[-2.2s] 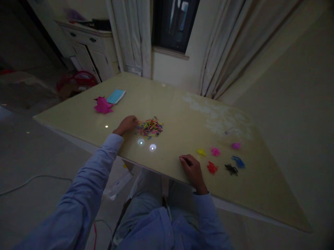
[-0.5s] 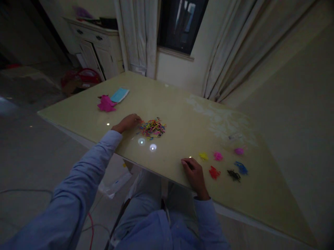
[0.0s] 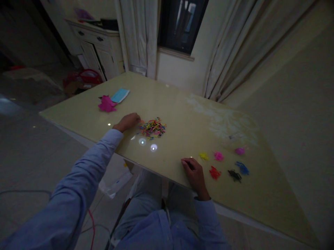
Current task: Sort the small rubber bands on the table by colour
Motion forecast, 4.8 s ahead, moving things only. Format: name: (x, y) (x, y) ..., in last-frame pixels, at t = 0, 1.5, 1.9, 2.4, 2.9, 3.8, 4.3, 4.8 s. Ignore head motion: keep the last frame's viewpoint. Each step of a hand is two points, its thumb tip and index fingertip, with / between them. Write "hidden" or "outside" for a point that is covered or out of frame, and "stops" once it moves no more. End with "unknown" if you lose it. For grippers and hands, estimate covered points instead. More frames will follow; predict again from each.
red rubber band: hidden (222, 170) (213, 173) hidden hidden hidden hidden hidden
left hand: (139, 121)/(140, 122) (221, 170)/(219, 170) (210, 173)/(212, 174) (197, 164)/(202, 163) (168, 161)/(173, 159) (170, 162)/(170, 164) (170, 162)/(171, 162) (169, 161)/(171, 161)
right hand: (183, 161)/(181, 161) (190, 185)/(186, 184) (205, 198)/(201, 195) (201, 191)/(198, 189) (173, 149)/(171, 146) (157, 132)/(157, 132) stops

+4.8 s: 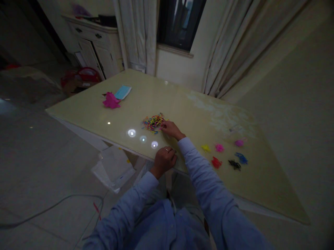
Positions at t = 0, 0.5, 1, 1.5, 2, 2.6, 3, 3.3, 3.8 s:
pink rubber band: hidden hidden hidden hidden hidden (165, 128) (184, 132) (209, 142) (227, 147)
right hand: (162, 129)/(160, 128) (161, 127)/(159, 129) (161, 122)/(161, 125) (163, 126)/(162, 128) (157, 128)/(155, 128) (165, 127)/(163, 126) (185, 133)/(186, 131) (211, 142)/(211, 141) (229, 146)/(228, 146)

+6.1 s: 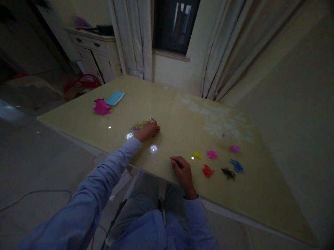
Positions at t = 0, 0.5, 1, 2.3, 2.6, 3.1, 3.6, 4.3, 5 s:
pink rubber band: hidden hidden (166, 130) (203, 145) (213, 150) hidden hidden hidden hidden
right hand: (173, 160)/(170, 159) (173, 160)/(170, 159) (172, 161)/(169, 160) (169, 165)/(167, 165) (169, 167)/(167, 167) (169, 165)/(166, 164) (169, 158)/(167, 156) (142, 135)/(141, 135) (150, 129)/(149, 130)

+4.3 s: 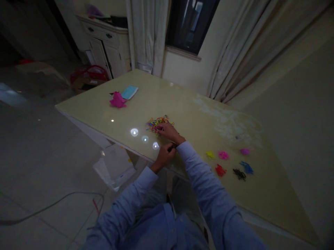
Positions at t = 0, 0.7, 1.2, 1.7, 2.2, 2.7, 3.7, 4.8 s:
blue rubber band: hidden hidden hidden hidden hidden hidden (217, 147) (251, 171)
right hand: (157, 131)/(156, 131) (165, 126)/(163, 127) (158, 130)/(156, 130) (160, 126)/(159, 127) (161, 125)/(160, 127) (162, 127)/(160, 125) (219, 150)/(217, 147) (245, 167)/(242, 163)

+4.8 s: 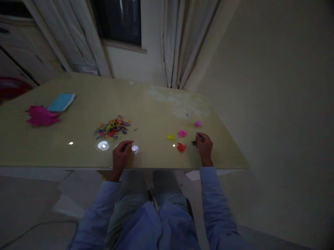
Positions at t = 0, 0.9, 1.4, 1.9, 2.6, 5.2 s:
purple rubber band: hidden hidden hidden hidden (103, 130) (200, 124)
left hand: (131, 144)/(133, 142) (99, 131)/(102, 130) (102, 131)/(104, 131) (97, 129)/(101, 130) (97, 131)/(98, 133) (201, 126)/(200, 128)
right hand: (197, 136)/(196, 134) (156, 149)/(154, 147) stops

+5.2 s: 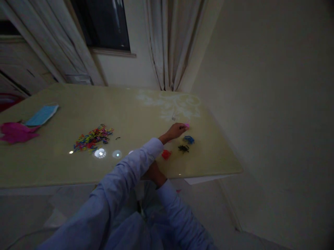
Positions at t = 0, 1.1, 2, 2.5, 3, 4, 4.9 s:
blue rubber band: hidden hidden hidden hidden hidden (76, 140) (134, 143)
left hand: (187, 129)/(188, 131) (115, 160)/(120, 157) (117, 162)/(119, 162) (117, 160)/(120, 159) (117, 160)/(120, 158) (114, 160)/(118, 157) (110, 159)/(115, 157)

